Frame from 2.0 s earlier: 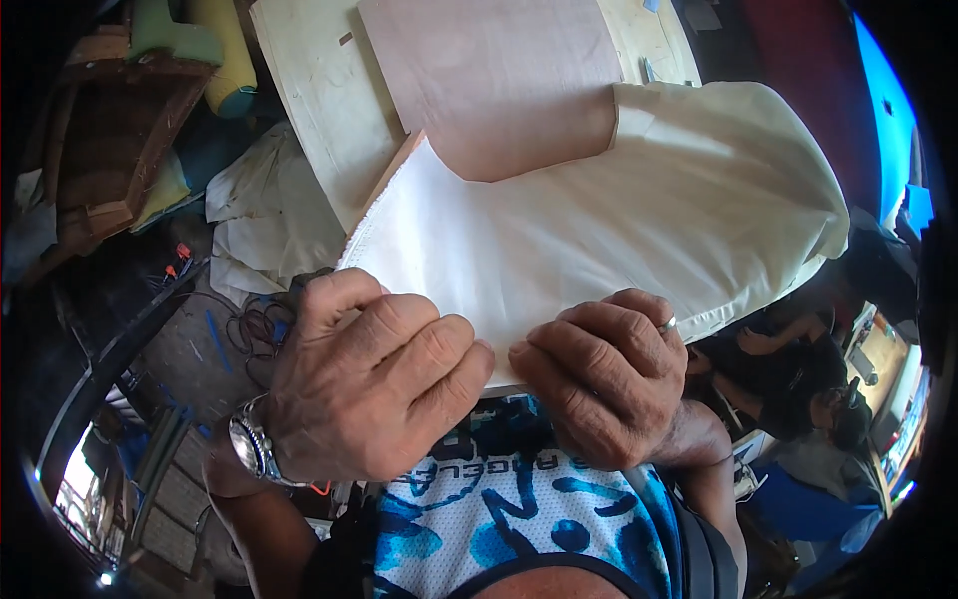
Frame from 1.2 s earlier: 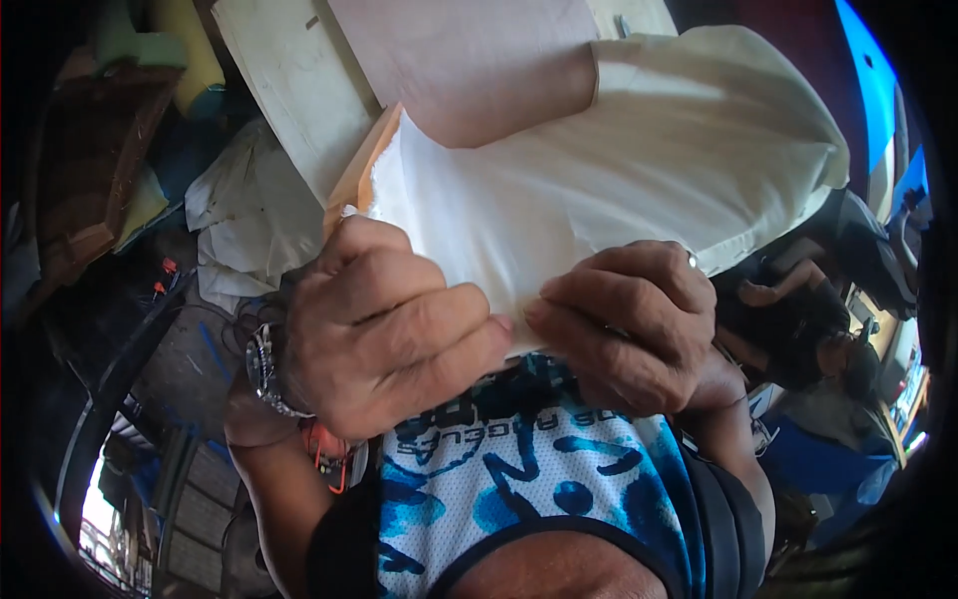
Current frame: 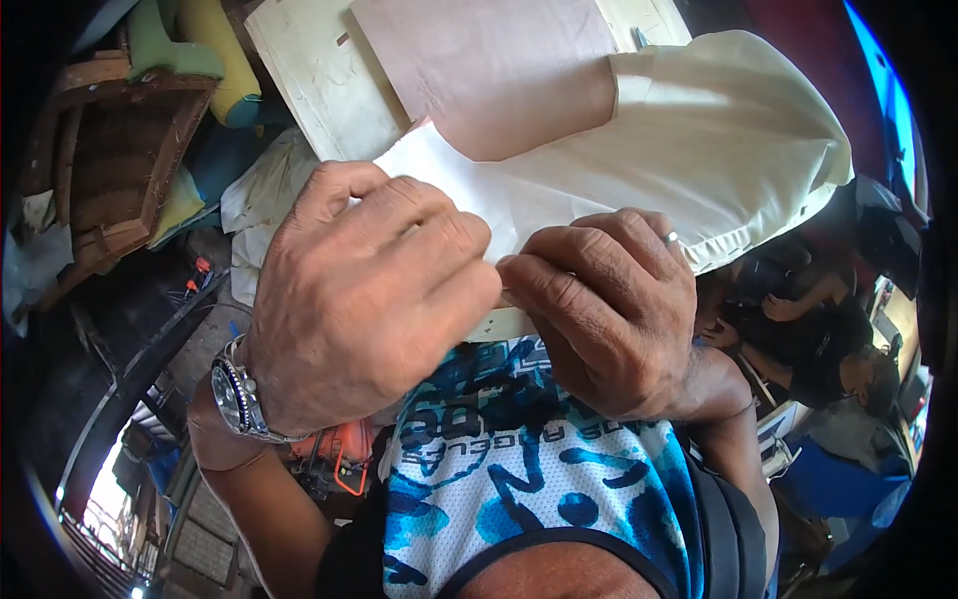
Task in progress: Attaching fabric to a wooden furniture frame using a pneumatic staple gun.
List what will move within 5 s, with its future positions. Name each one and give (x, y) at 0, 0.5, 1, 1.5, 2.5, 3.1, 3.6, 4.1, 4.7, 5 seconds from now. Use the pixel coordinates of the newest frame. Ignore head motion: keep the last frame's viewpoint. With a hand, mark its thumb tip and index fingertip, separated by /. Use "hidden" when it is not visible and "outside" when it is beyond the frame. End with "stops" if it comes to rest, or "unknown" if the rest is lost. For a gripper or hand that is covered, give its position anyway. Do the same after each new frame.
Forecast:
white upholstery fabric: (599, 177) (598, 186) (596, 188) (586, 196) (609, 198) (604, 183) (596, 168) (633, 152) (642, 150) (643, 152)
yellow-green pneumatic staple gun: hidden hidden hidden hidden hidden hidden (687, 196) (725, 313) (719, 289) (717, 314)
left hand: (446, 289)/(448, 282) (446, 313)/(464, 278) (451, 323)/(463, 295) (438, 335)/(464, 306) (449, 312)/(460, 316) (449, 271)/(444, 270) (482, 267)/(475, 261) (552, 231)/(557, 231) (569, 231)/(579, 231) (564, 224)/(564, 218)
right hand: (537, 307)/(522, 259) (537, 333)/(520, 288) (544, 341)/(518, 286) (572, 356)/(533, 294) (545, 325)/(529, 335) (619, 144)/(619, 131) (694, 235)/(687, 230) (703, 395)/(713, 314) (701, 368)/(716, 324) (721, 382)/(717, 354)

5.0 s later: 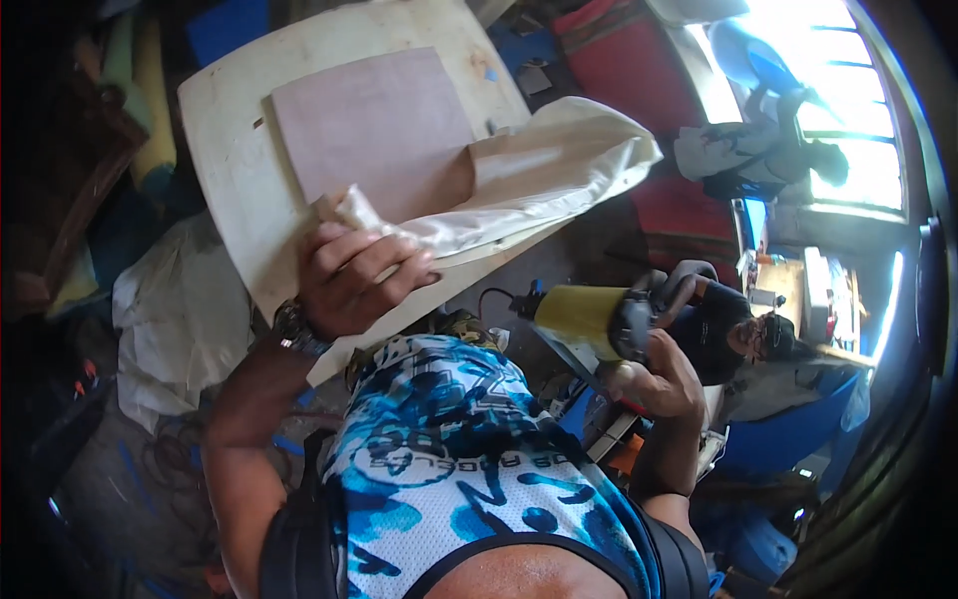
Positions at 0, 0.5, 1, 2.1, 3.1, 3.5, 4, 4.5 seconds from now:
white upholstery fabric: (486, 214) (416, 227) (385, 236) (381, 236) (358, 252) (350, 263) stops
yellow-green pneumatic staple gun: (587, 320) (543, 248) (489, 201) hidden hidden hidden hidden hidden
left hand: (423, 273)/(422, 261) (291, 363)/(224, 331) (287, 375)/(195, 324) (422, 232)/(326, 197) (491, 251)/(475, 243) (499, 239)/(486, 220) (466, 274)/(453, 244) (455, 264)/(447, 236)
right hand: (616, 372)/(602, 359) (536, 278)/(543, 259) (469, 231)/(487, 202) (533, 103)/(493, 94) (552, 166)/(517, 137) (523, 211)/(493, 189) (518, 203)/(503, 188) (491, 232)/(460, 189)

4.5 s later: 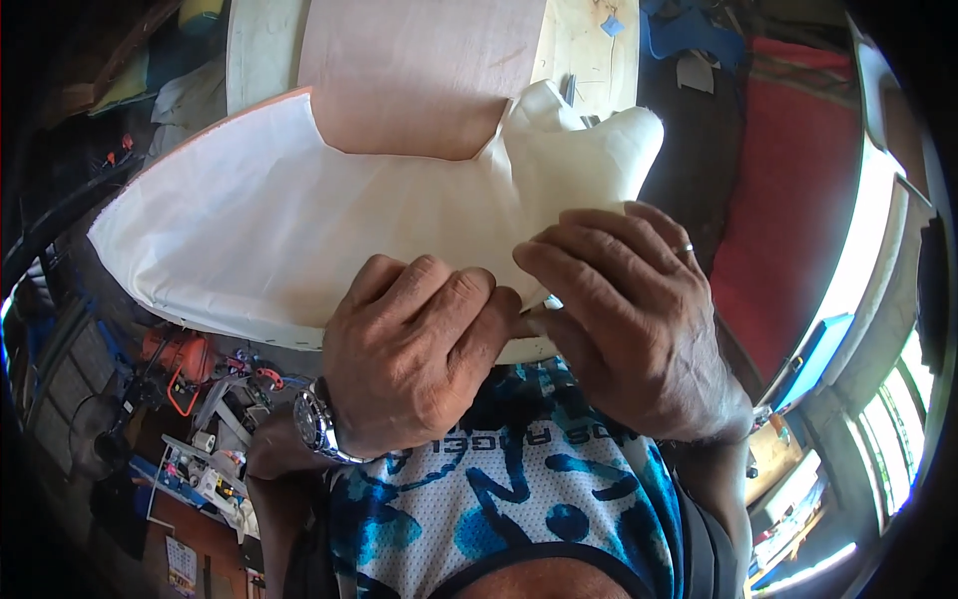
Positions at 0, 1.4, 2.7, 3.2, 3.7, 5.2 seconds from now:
white upholstery fabric: (404, 214) (409, 220) (414, 237) (426, 228) (377, 206) (425, 211)
yellow-green pneumatic staple gun: hidden hidden hidden hidden (671, 248) (671, 395)
left hand: (486, 325)/(497, 294) (496, 336)/(504, 309) (477, 355)/(493, 333) (492, 348)/(495, 331) (452, 308)/(464, 294) (559, 286)/(589, 274)
right hand: (541, 318)/(541, 259) (571, 342)/(563, 314) (548, 353)/(543, 336) (540, 339)/(541, 341) (526, 337)/(519, 332) (651, 465)/(648, 393)

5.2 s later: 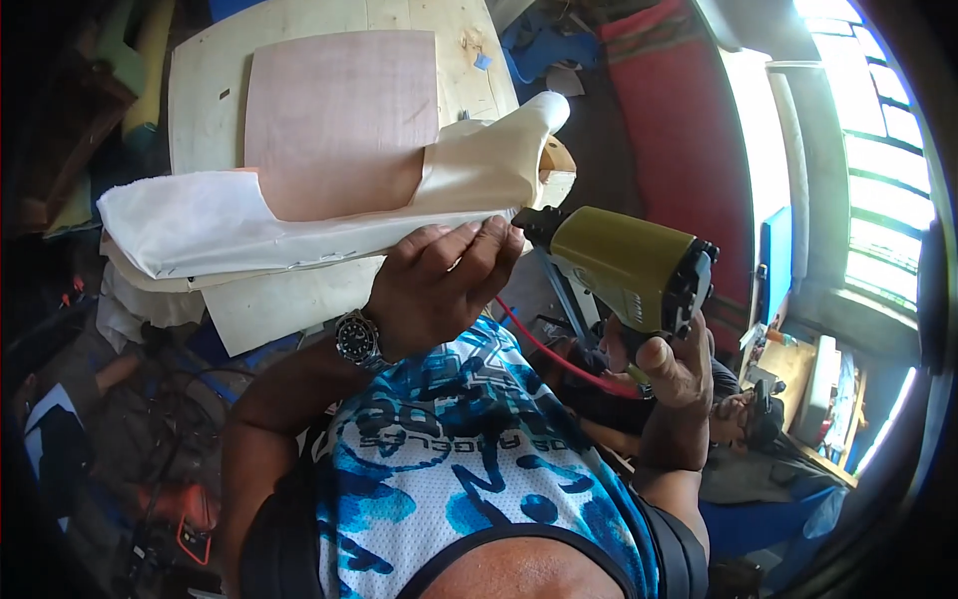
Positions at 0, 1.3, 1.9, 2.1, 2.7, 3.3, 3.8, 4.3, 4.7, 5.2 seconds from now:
white upholstery fabric: (359, 235) (442, 203) (351, 221) (338, 222) (415, 210) (400, 209) (396, 209) (387, 226) stops
yellow-green pneumatic staple gun: (626, 273) (685, 261) (649, 233) (652, 252) (633, 291) (625, 290) (613, 303) (605, 305) (644, 322) (547, 271)
left hand: (493, 264)/(511, 236) (399, 240)/(426, 202) (344, 271)/(350, 235) (330, 270)/(346, 232) (414, 269)/(425, 213) (457, 250)/(476, 214) (455, 290)/(469, 266) (455, 344)/(464, 333) (442, 324)/(430, 283) (481, 336)/(479, 291)
right hand: (654, 356)/(618, 316) (722, 329)/(647, 294) (690, 302)/(616, 269) (684, 327)/(613, 279) (643, 377)/(611, 317) (636, 368)/(606, 338) (613, 387)/(624, 343) (600, 382)/(618, 330) (657, 372)/(629, 343) (535, 285)/(548, 255)

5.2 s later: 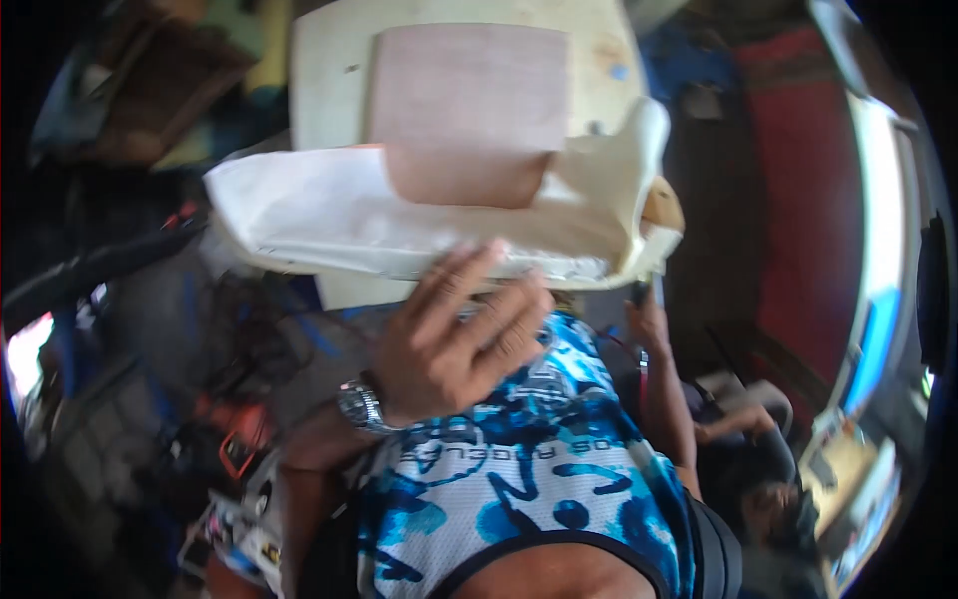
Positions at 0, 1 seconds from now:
white upholstery fabric: (449, 232) (417, 270)
yellow-green pneumatic staple gun: (644, 292) (602, 238)
left hand: (532, 342)/(535, 299) (202, 220)/(184, 231)
right hand: (631, 304)/(650, 276) (588, 274)/(606, 255)

